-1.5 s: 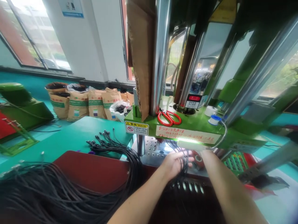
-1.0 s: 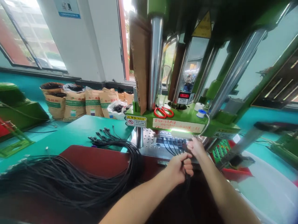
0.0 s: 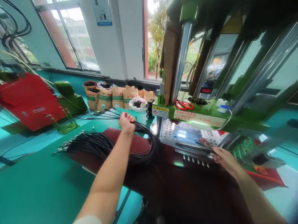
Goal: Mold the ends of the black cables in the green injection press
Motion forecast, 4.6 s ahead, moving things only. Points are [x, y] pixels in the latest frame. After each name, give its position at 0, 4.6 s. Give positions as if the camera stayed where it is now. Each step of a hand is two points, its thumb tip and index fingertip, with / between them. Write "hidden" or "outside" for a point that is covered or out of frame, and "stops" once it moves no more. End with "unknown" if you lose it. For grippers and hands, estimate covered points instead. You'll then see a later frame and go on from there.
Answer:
bunch of black cables: [198, 175] [191, 150]
metal connector holder bar: [194, 156] [189, 131]
left hand: [129, 114]/[129, 116] [186, 130]/[184, 129]
right hand: [212, 149]/[212, 148] [194, 131]/[192, 131]

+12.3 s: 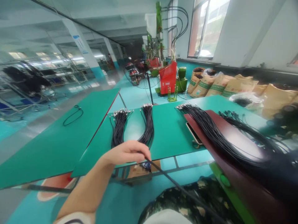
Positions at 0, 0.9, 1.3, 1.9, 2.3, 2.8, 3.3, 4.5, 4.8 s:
bunch of black cables: [156, 167] hidden hidden hidden hidden hidden hidden outside hidden

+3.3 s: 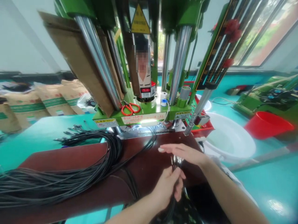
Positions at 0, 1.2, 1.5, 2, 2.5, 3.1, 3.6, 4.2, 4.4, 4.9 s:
bunch of black cables: [176, 174] [159, 166] [173, 164] [172, 162] [170, 162] [168, 161] [163, 160] [162, 160] [162, 161] [161, 163]
metal connector holder bar: hidden [168, 143] [178, 142] [176, 142] [177, 144] [173, 142] [173, 143] [169, 146] stops
left hand: [179, 166]/[183, 175] [167, 154]/[167, 158] [181, 160]/[179, 165] [180, 160]/[177, 165] unknown
right hand: [172, 150]/[162, 145] [174, 153]/[176, 157] [186, 151]/[183, 159] [183, 153]/[178, 152] [184, 153]/[180, 148] [181, 156]/[177, 150] [181, 154]/[178, 150] [178, 159]/[174, 152] [179, 158]/[175, 152] [179, 156]/[176, 151]

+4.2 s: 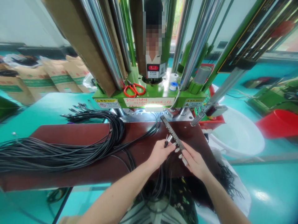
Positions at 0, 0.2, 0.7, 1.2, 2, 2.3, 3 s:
bunch of black cables: [166, 149] [166, 150] [165, 152] [164, 152] [163, 153] [163, 154] [164, 155]
left hand: [177, 144]/[170, 149] [175, 142]/[171, 147] [173, 139]/[170, 146] [167, 134]/[167, 142] [167, 136]/[163, 141] unknown

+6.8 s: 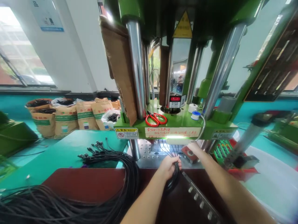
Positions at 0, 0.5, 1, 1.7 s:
bunch of black cables: hidden [175, 158] [182, 169] outside
metal connector holder bar: hidden hidden [174, 141] [185, 158]
right hand: [182, 134]/[182, 135] [180, 133]/[180, 131] [186, 134]/[185, 138] [206, 161]/[205, 163]

